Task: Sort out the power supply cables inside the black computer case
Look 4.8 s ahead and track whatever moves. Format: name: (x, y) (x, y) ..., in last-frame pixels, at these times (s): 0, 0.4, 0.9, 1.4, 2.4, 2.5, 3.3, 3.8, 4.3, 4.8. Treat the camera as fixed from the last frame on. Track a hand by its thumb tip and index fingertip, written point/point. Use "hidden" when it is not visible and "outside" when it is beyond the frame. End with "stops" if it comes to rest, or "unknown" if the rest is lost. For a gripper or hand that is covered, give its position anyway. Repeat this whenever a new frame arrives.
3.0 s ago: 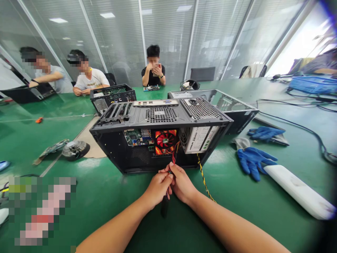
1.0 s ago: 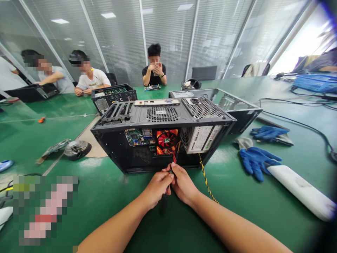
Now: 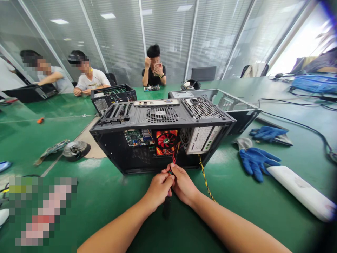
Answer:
left hand: (174, 175)/(173, 186) (172, 171)/(173, 184) (172, 173)/(171, 185) (173, 172)/(173, 180) (172, 175)/(171, 181) (171, 176)/(170, 179) (174, 169)/(176, 178) (176, 174)/(175, 184) (179, 170)/(180, 180) (178, 174)/(179, 183)
right hand: (171, 164)/(168, 169) (172, 163)/(166, 165) (171, 164)/(168, 169) (174, 161)/(168, 164) (174, 158)/(170, 161) (173, 158)/(170, 162) (174, 159)/(170, 161) (174, 158)/(171, 163) stops

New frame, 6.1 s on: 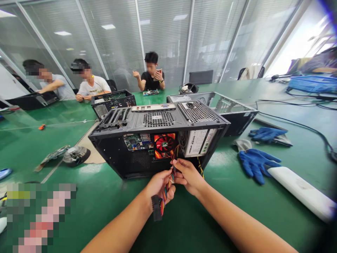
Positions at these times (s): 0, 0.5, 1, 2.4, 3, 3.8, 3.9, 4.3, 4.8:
multicolored power supply cable bundle: (171, 180) (172, 178) (172, 177) (174, 172) stops
left hand: (172, 170)/(182, 177) (180, 170)/(178, 179) (179, 171)/(176, 179) (176, 169)/(175, 180) (175, 173)/(175, 181) stops

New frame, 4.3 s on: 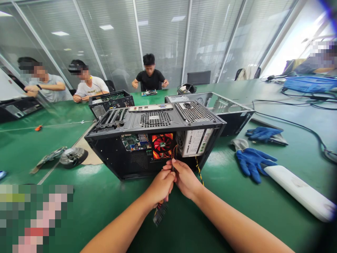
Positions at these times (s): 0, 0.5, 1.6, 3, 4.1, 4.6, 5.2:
multicolored power supply cable bundle: (172, 171) (172, 171) (172, 170) (170, 179) (167, 179) (171, 171) (171, 169)
left hand: (176, 173)/(176, 181) (175, 173)/(174, 181) (171, 175)/(168, 173) (174, 172)/(175, 177) (173, 171)/(172, 175) (176, 170)/(176, 178) (176, 172)/(175, 181)

